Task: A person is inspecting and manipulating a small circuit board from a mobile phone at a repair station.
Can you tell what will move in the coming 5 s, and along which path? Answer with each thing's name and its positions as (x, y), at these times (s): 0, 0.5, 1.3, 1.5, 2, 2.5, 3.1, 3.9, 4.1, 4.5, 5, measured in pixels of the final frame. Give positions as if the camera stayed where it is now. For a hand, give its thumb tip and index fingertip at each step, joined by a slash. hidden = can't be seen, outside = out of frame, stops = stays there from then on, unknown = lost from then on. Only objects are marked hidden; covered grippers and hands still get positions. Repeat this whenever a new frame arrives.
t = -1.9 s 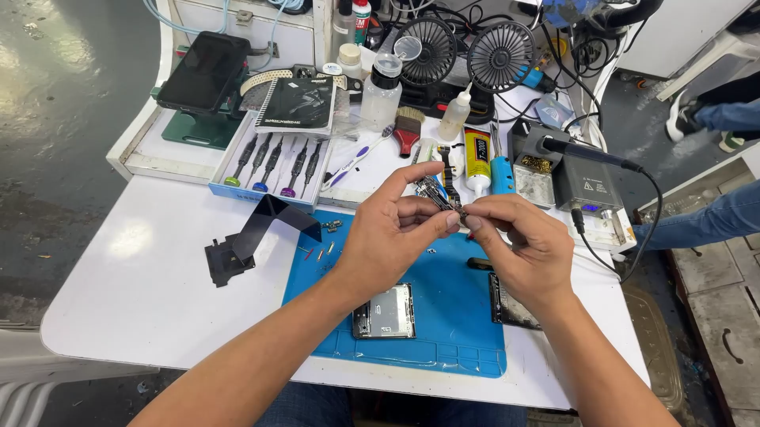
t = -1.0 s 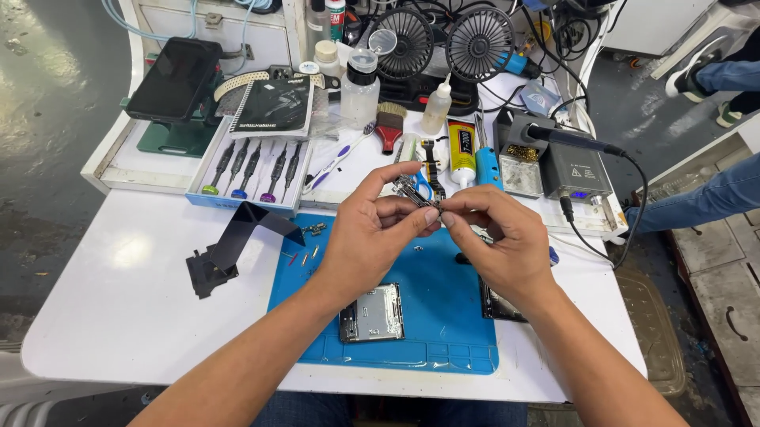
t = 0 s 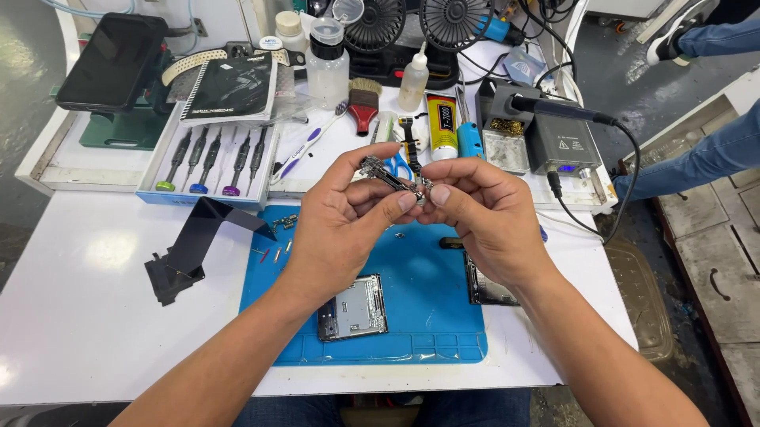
right hand: (434, 192)/(428, 170) (434, 187)/(428, 176) (437, 182)/(428, 182) (438, 182)/(429, 182) (441, 180)/(432, 187) (429, 199)/(429, 194) (435, 191)/(435, 189) (443, 196)/(443, 184) (434, 199)/(432, 176) (439, 196)/(436, 183) (430, 200)/(433, 189)

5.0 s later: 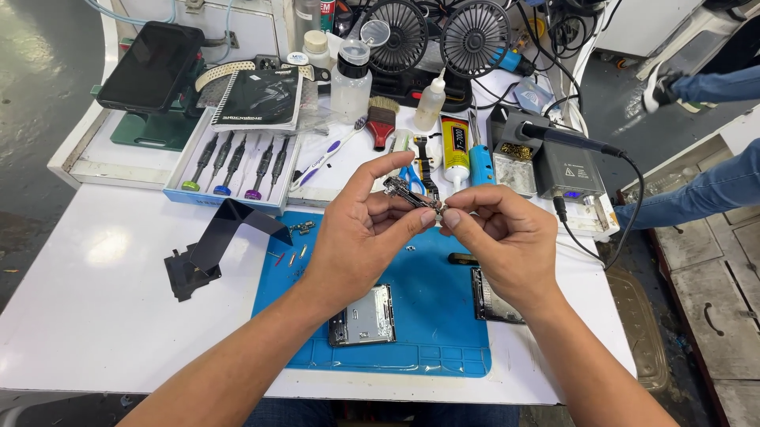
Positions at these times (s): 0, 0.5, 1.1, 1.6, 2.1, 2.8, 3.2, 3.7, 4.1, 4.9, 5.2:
small metal phone hinge assembly: (413, 198) (414, 198) (413, 199) (411, 197) (414, 201) (421, 219) (419, 216) (405, 205) (407, 201) (421, 207) (417, 199)
left hand: (429, 215)/(414, 154) (429, 218)/(412, 150) (430, 217)/(411, 148) (429, 216)/(410, 149) (427, 220)/(405, 153) (430, 229)/(416, 168) (433, 229)/(431, 180) (427, 216)/(429, 193) (422, 205)/(427, 187) (436, 224)/(441, 183) (427, 214)/(432, 188)

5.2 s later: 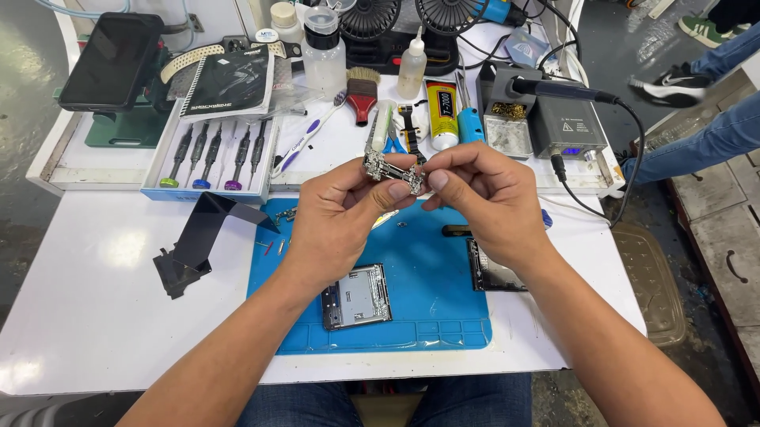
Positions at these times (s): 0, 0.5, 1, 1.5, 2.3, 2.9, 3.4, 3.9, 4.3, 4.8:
small metal phone hinge assembly: (394, 172) (399, 182) (410, 184) (409, 183) (407, 183) (401, 181) (396, 172) stops
left hand: (403, 187)/(409, 158) (408, 195)/(412, 169) (406, 198)/(412, 180) (404, 198)/(413, 172) (406, 199)/(415, 173) (405, 193)/(410, 172) (403, 182)/(409, 163) (400, 183)/(405, 166) stops
right hand: (434, 178)/(427, 168) (440, 178)/(437, 172) (439, 184)/(431, 179) (436, 186)/(427, 178) (431, 191)/(428, 181) (420, 193)/(421, 180) (430, 185)/(426, 173) (426, 192)/(425, 186) (426, 180)/(420, 177) (420, 192)/(423, 185)

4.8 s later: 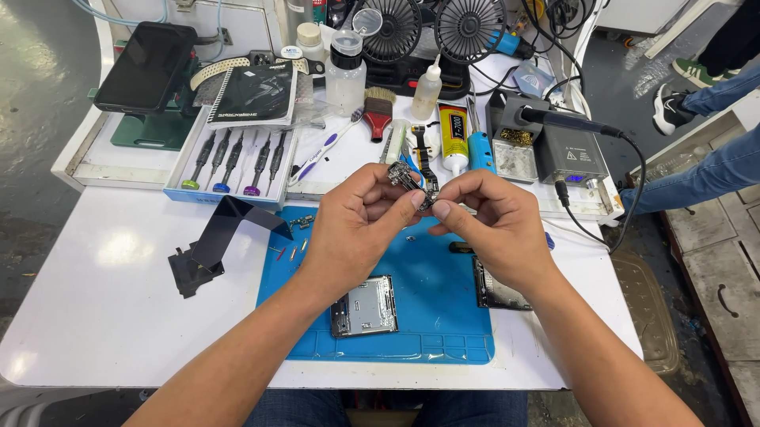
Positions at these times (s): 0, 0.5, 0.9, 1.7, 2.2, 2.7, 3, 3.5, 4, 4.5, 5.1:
small metal phone hinge assembly: (412, 185) (416, 188) (412, 188) (413, 184) (417, 188) (420, 174) (429, 134) (416, 156) (419, 159) stops
left hand: (417, 197)/(418, 182) (419, 201)/(416, 181) (421, 207)/(419, 173) (424, 209)/(423, 170) (432, 208)/(430, 165) (433, 190)/(432, 153) (443, 152)/(441, 112) (439, 174)/(422, 134) (436, 176)/(426, 138) (436, 179)/(430, 145) (434, 181)/(426, 144)
right hand: (436, 207)/(439, 200) (438, 204)/(435, 211) (438, 208)/(434, 198) (456, 205)/(453, 196) (456, 208)/(448, 194) (458, 197)/(452, 184) (465, 167)/(462, 148) (450, 180)/(447, 163) (450, 175)/(450, 159) (450, 177)/(447, 163) (451, 182)/(448, 173)

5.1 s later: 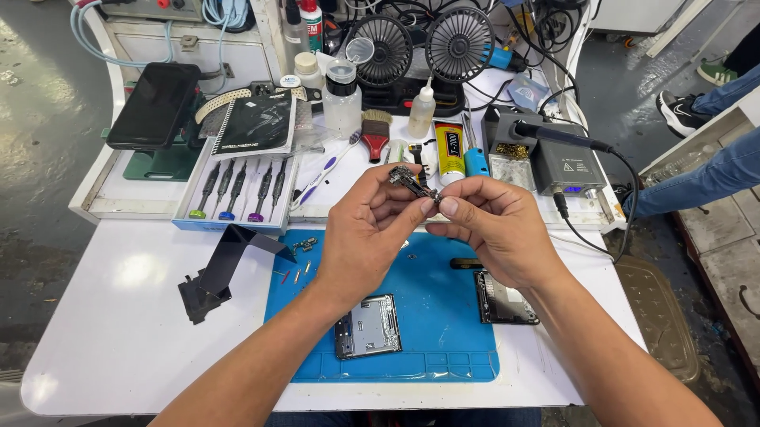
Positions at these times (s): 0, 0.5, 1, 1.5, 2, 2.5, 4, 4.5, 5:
small metal phone hinge assembly: (414, 185) (412, 187) (414, 187) (413, 186) (414, 186) (416, 189) (420, 186) (421, 210) (409, 191)
left hand: (425, 205)/(417, 168) (423, 207)/(415, 168) (426, 206)/(415, 165) (429, 210)/(419, 164) (431, 211)/(420, 165) (432, 211)/(421, 165) (414, 195)/(421, 169) (418, 197)/(418, 184) (408, 189)/(402, 167)
right hand: (444, 203)/(442, 194) (442, 204)/(440, 198) (459, 192)/(448, 195) (463, 188)/(455, 196) (462, 190)/(453, 198) (453, 199)/(447, 199) (450, 201)/(447, 196) (451, 201)/(448, 196) (440, 204)/(438, 204)

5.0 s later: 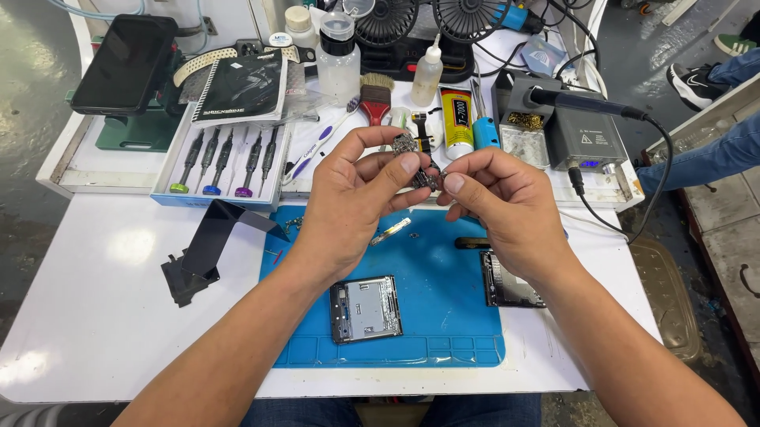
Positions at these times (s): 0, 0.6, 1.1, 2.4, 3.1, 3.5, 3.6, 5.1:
left hand: (414, 160)/(406, 136) (418, 165)/(407, 143) (415, 159)/(422, 154) (434, 182)/(433, 153) stops

